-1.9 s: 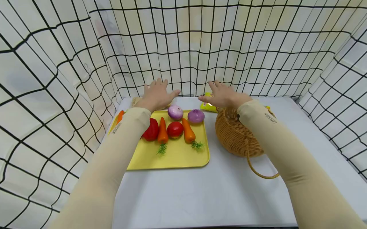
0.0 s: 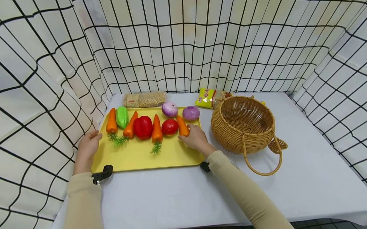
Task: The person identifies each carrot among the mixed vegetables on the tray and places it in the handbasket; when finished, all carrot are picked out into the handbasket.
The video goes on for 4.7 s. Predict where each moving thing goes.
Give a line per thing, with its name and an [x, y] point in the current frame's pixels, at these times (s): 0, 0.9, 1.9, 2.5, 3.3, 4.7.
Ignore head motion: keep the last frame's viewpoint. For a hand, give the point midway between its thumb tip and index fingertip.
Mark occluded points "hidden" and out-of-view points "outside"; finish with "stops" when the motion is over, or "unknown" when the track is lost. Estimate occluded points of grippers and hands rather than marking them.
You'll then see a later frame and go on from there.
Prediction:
orange carrot with green leaves: [183, 127] [186, 119] [191, 101] [202, 96] [247, 97] [241, 115]
right hand: [177, 131] [183, 123] [193, 105] [204, 100] [249, 97] [238, 114]

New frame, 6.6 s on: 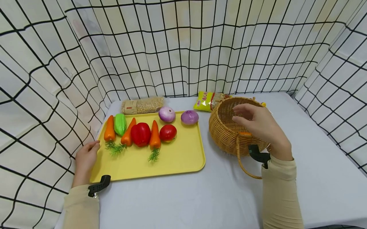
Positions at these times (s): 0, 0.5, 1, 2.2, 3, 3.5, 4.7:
orange carrot with green leaves: [155, 135] [155, 135] [155, 135] [155, 133] [156, 134] [157, 136] [178, 108]
right hand: [225, 114] [186, 121] [162, 130] [142, 141] [145, 145] [149, 140] [177, 111]

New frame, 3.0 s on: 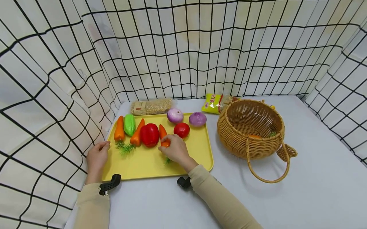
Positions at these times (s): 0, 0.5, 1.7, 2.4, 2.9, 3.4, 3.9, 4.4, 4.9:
orange carrot with green leaves: [164, 135] [165, 137] [187, 109] [218, 106] [250, 105] [254, 111] [244, 120] [243, 126] [244, 130]
right hand: [154, 145] [158, 141] [187, 112] [221, 106] [256, 103] [258, 108] [243, 115] [236, 122] [239, 120]

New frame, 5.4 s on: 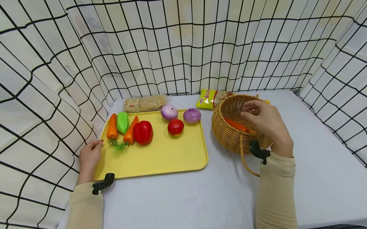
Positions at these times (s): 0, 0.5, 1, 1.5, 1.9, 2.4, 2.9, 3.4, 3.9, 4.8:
red bell pepper: [143, 132] [143, 132] [143, 132] [143, 132] [143, 132] [146, 127] [149, 125] [154, 122] stops
right hand: [234, 110] [216, 105] [184, 116] [149, 132] [130, 134] [118, 131] [118, 133] [118, 134] [120, 137] [125, 140]

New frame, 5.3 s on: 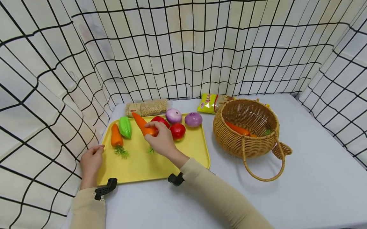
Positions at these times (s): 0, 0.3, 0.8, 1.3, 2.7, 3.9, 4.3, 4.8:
orange carrot with green leaves: [144, 126] [154, 123] [171, 122] [206, 102] [261, 103] [252, 118] [247, 119] [243, 124]
right hand: [139, 131] [153, 127] [173, 127] [208, 107] [265, 98] [248, 114] [246, 115] [242, 123]

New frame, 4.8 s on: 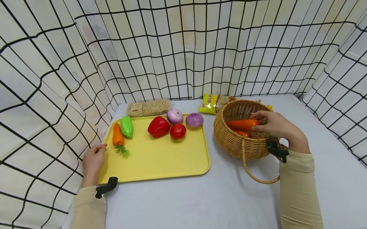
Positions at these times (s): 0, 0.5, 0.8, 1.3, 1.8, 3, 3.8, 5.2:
right hand: [243, 124] [240, 126] [243, 120] [245, 112] [233, 114] [145, 142] [119, 143] [113, 148]

